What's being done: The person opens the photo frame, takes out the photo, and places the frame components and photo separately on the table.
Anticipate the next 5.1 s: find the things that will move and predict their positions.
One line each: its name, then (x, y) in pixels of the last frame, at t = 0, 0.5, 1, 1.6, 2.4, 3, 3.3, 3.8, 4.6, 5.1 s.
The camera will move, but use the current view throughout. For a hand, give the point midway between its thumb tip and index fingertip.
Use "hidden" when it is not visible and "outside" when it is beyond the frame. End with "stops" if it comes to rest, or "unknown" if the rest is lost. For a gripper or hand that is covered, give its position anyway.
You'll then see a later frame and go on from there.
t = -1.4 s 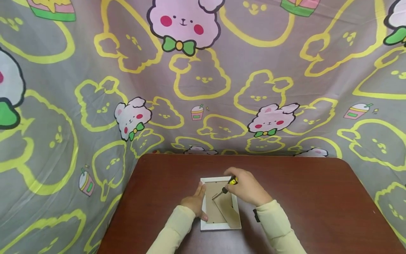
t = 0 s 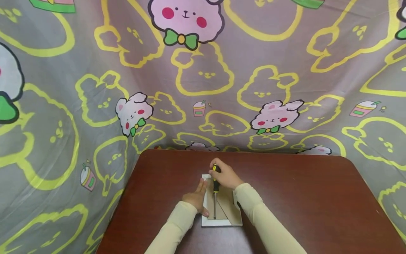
black and yellow screwdriver: (216, 191) (214, 198) (216, 203) (228, 173) (223, 199) (222, 201) (222, 200) (220, 186) (219, 166) (221, 172)
right hand: (210, 170) (206, 187) (206, 206) (225, 173) (222, 209) (220, 212) (220, 211) (220, 195) (219, 160) (223, 166)

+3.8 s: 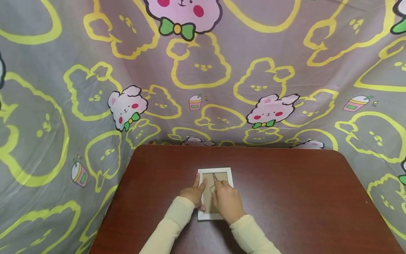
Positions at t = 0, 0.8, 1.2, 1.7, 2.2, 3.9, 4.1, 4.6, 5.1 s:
black and yellow screwdriver: (217, 181) (215, 161) (217, 167) (239, 167) (225, 175) (207, 189) (206, 191) (207, 184) (224, 176)
right hand: (216, 189) (216, 155) (219, 161) (237, 156) (217, 173) (181, 184) (182, 188) (198, 184) (216, 176)

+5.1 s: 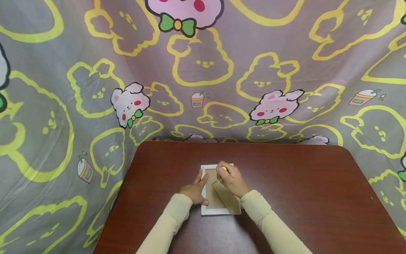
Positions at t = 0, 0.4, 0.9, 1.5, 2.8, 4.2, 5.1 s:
white photo frame: (219, 189) (220, 189) (220, 190) (220, 190) (220, 190) (227, 186) (227, 184)
black and yellow screwdriver: (226, 174) (232, 177) (242, 159) (272, 179) (289, 197) stops
brown backing board with stand: (218, 189) (218, 189) (218, 189) (218, 189) (222, 193) (233, 191) (233, 191)
left hand: (208, 189) (208, 189) (208, 190) (208, 191) (208, 191) (210, 202) (219, 214)
right hand: (218, 173) (226, 173) (238, 160) (272, 177) (233, 199) (242, 197) (239, 195)

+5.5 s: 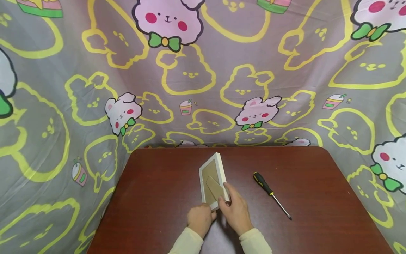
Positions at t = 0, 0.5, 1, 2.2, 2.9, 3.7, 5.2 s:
brown backing board with stand: (212, 183) (211, 182) (209, 182) (206, 185) (200, 190) (189, 185) (202, 178)
right hand: (222, 191) (219, 191) (214, 193) (214, 198) (221, 202) (217, 205) (208, 186)

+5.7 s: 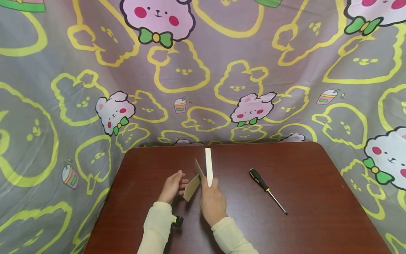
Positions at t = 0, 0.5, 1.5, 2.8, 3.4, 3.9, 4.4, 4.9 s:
white photo frame: (209, 175) (208, 175) (207, 176) (205, 185) (207, 189) (210, 188) (222, 176) (194, 168)
brown backing board with stand: (198, 175) (202, 176) hidden hidden hidden hidden hidden (220, 182)
deer photo with clear cover: hidden hidden hidden (205, 185) (207, 189) (209, 188) (221, 177) (221, 179)
left hand: (187, 174) (200, 174) (205, 164) (187, 170) (191, 178) (196, 179) (205, 172) (182, 167)
right hand: (205, 184) (204, 181) (207, 183) (219, 188) (222, 191) (226, 188) (238, 178) (209, 170)

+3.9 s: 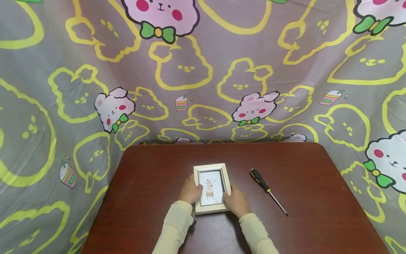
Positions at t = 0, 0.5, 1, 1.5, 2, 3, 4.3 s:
white photo frame: (212, 188) (224, 177) (195, 168) (183, 165) stops
deer photo with clear cover: (211, 188) (223, 178) (223, 180) (223, 180) (223, 180) (228, 183) hidden
left hand: (196, 179) (206, 172) (182, 167) (171, 165) (172, 166) (220, 189) unknown
right hand: (227, 188) (240, 178) (210, 170) (197, 169) (201, 168) (238, 186) unknown

